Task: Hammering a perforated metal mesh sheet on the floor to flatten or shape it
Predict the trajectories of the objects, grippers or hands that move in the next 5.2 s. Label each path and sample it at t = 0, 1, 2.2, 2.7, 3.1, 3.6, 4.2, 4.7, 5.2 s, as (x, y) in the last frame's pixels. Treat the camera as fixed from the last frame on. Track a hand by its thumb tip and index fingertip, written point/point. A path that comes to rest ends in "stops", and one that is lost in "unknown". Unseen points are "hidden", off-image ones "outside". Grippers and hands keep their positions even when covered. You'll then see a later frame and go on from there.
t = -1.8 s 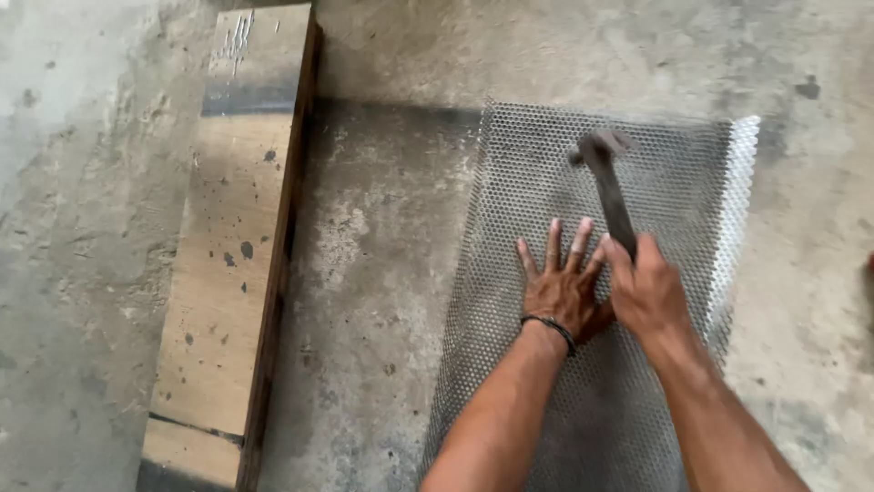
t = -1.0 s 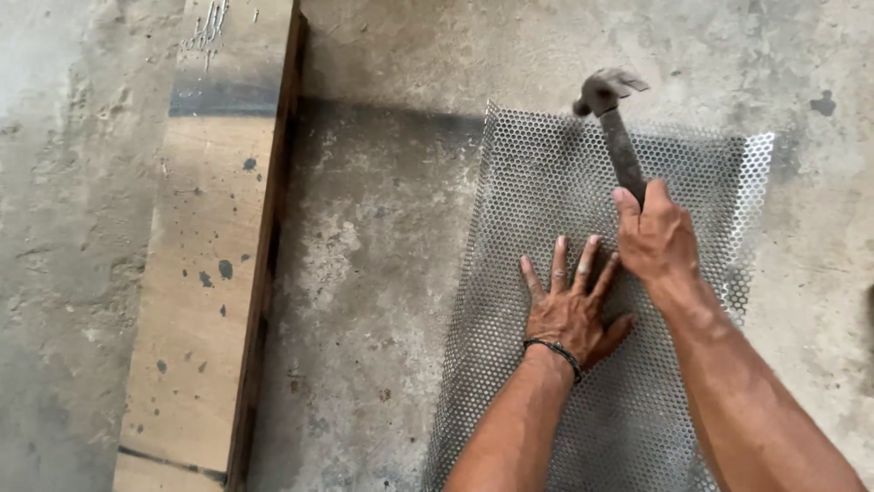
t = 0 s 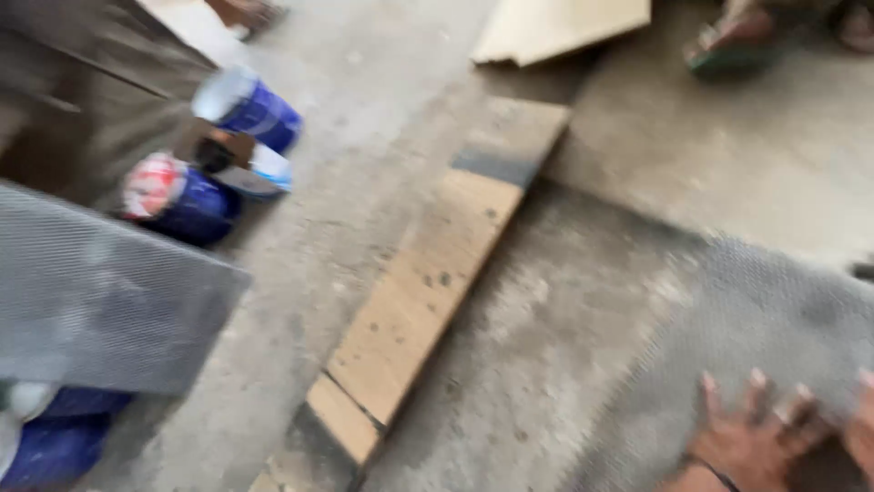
claw hammer with dark handle: (831, 308) (848, 381) outside outside outside outside outside outside outside
left hand: (801, 480)/(817, 418) (795, 480)/(806, 421) (805, 482)/(794, 431) (800, 481)/(789, 433) (796, 483)/(787, 434) (804, 481)/(789, 436) (804, 482)/(789, 435) (805, 482)/(790, 434) (802, 478)/(782, 429)

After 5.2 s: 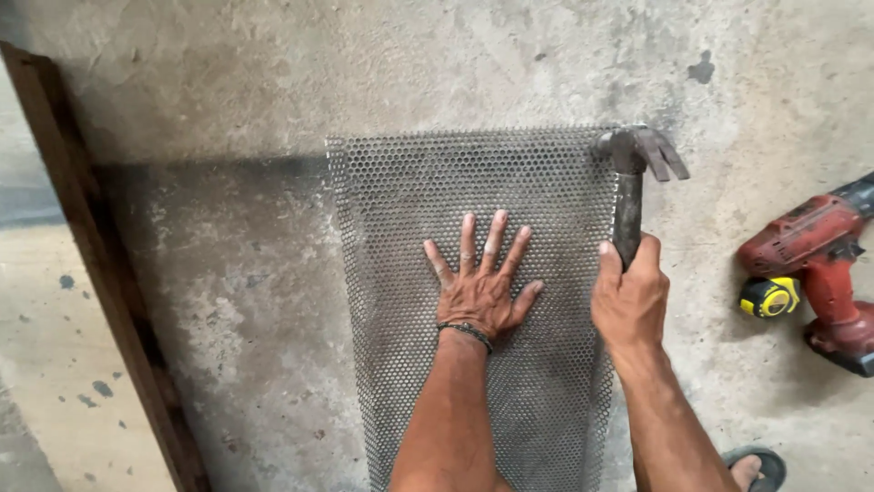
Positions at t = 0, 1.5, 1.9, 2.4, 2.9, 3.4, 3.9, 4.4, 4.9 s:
claw hammer with dark handle: (628, 209) (566, 222) (549, 223) (550, 236) (521, 233) (553, 238) (605, 234) (616, 238) (614, 258)
right hand: (609, 248)/(623, 245) (550, 257)/(568, 243) (539, 251)/(550, 238) (529, 281)/(539, 267) (521, 267)/(529, 275) (556, 266)/(553, 282) (590, 268)/(575, 285) (602, 270)/(578, 288) (610, 290)/(588, 306)

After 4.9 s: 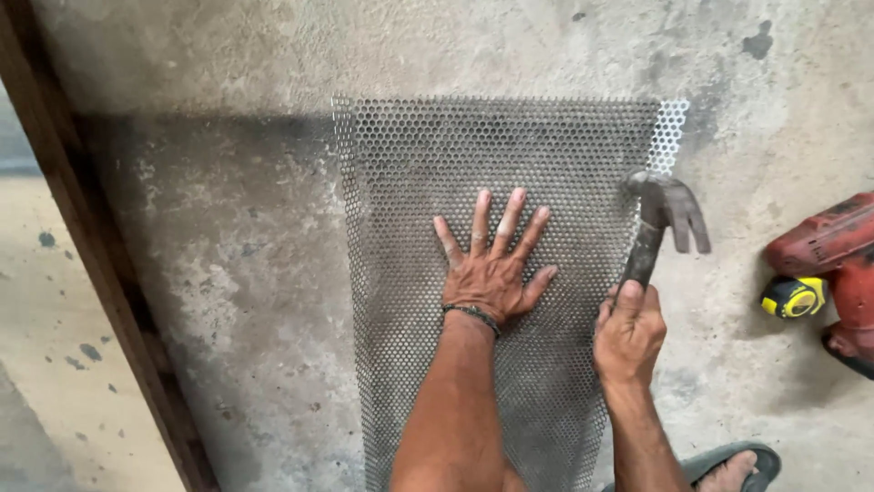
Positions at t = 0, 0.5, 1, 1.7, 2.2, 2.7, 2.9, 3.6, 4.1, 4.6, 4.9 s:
claw hammer with dark handle: (646, 249) (626, 298) (616, 353) (602, 333) (628, 268) (642, 263) (620, 296) (574, 379) (598, 296) (606, 229) (636, 231)
left hand: (547, 272)/(539, 213) (551, 269)/(536, 209) (550, 268)/(536, 208) (550, 264)/(537, 206) (548, 267)/(541, 208) (547, 265)/(540, 207) (548, 263)/(535, 205) (545, 260)/(532, 202) (547, 260)/(533, 203) (544, 264)/(535, 205) (537, 249)/(539, 200)
right hand: (639, 283)/(610, 295) (618, 337)/(598, 341) (607, 386)/(589, 388) (598, 365)/(583, 376) (618, 302)/(592, 313) (635, 299)/(601, 306) (617, 332)/(592, 335) (568, 413)/(556, 413) (591, 333)/(571, 335) (598, 260)/(581, 269) (617, 252)/(602, 270)

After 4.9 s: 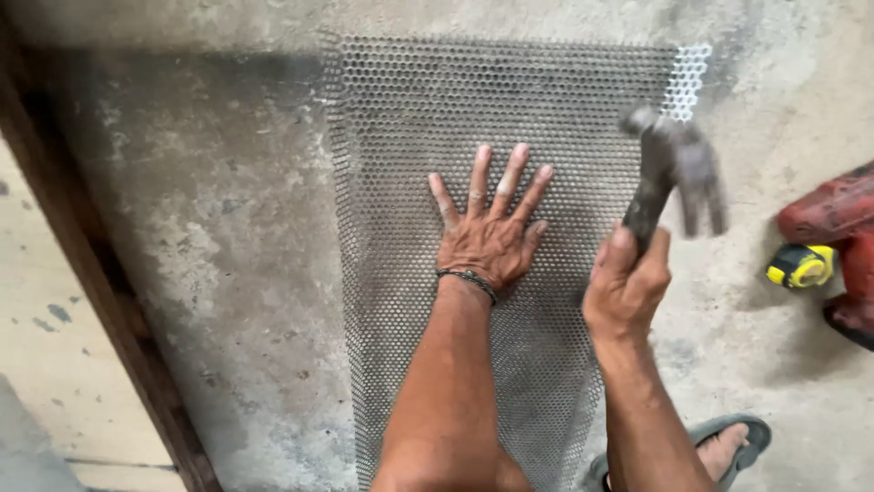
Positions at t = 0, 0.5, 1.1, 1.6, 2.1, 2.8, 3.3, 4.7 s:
claw hammer with dark handle: (647, 202) (604, 272) (573, 353) (553, 381) (555, 337) (568, 346) (557, 363) (545, 388)
left hand: (540, 224)/(543, 172) (540, 221)/(545, 170) (542, 224)/(544, 172) (543, 224)/(543, 170) (532, 255)/(525, 204) (534, 243)/(530, 198) (531, 241)/(525, 193) (534, 261)/(528, 221)
right hand: (626, 224)/(609, 244) (577, 290)/(583, 297) (560, 369)/(565, 368) (540, 395)/(544, 385) (539, 355)/(546, 362) (552, 364)/(552, 363) (541, 386)/(539, 380) (529, 409)/(534, 380)

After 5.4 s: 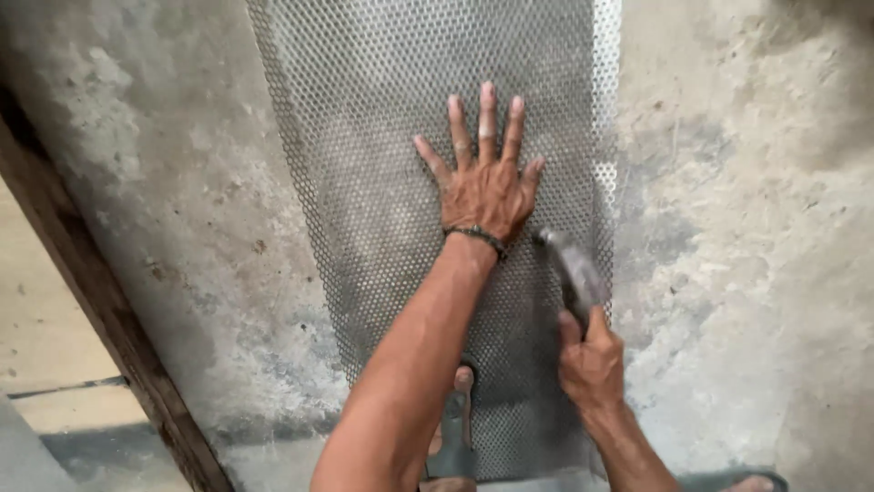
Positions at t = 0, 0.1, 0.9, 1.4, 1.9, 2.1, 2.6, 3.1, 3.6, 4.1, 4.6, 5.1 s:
claw hammer with dark handle: (576, 294) (583, 306) (590, 349) (588, 297) (594, 240) (591, 218) (602, 138) (606, 28) (616, 52) outside outside outside
left hand: (541, 159)/(515, 104) (540, 156)/(516, 103) (542, 159)/(515, 106) (540, 158)/(514, 103) (540, 155)/(513, 98) (542, 155)/(514, 95) (539, 146)/(513, 88) (543, 140)/(517, 81) (538, 119)/(505, 48) (535, 108)/(506, 37) stops
right hand: (562, 317)/(575, 312) (570, 331)/(568, 326) (573, 369)/(583, 384) (573, 322)/(581, 309) (583, 268)/(579, 278) (576, 244)/(584, 256) (581, 166)/(587, 190) (585, 54)/(591, 91) (587, 103)/(601, 111) outside outside outside

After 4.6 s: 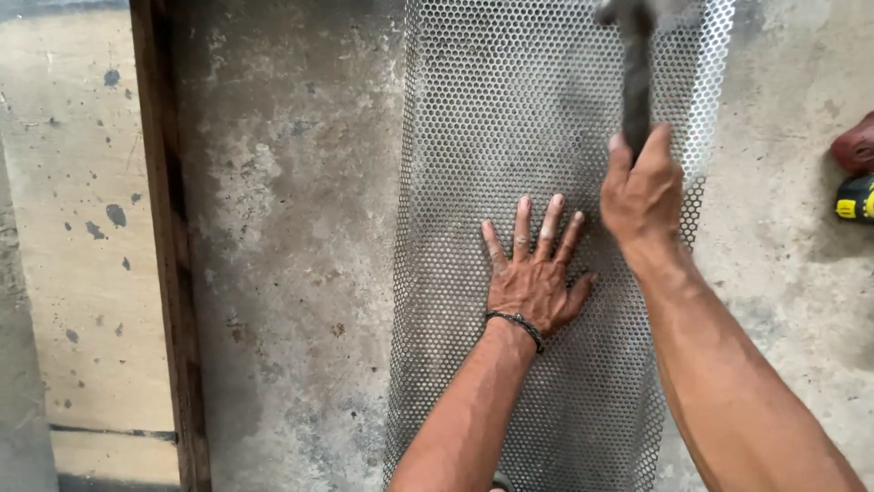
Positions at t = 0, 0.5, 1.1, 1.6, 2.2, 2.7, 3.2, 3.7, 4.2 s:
claw hammer with dark handle: (636, 93) (618, 142) (614, 87) (628, 164) (608, 190) (608, 218) (606, 283) (593, 323) (595, 365)
left hand: (592, 278)/(575, 217) (589, 278)/(574, 217) (591, 274)/(571, 214) (582, 264)/(567, 209) (568, 259)/(555, 206) (559, 257)/(540, 201) (539, 244)/(541, 200) stops
right hand: (612, 137)/(631, 139) (602, 180)/(616, 185) (608, 117)/(617, 139) (605, 207)/(624, 208) (590, 229)/(611, 231) (599, 258)/(616, 263) (588, 322)/(605, 325) (576, 360)/(591, 363) (585, 401)/(598, 407)

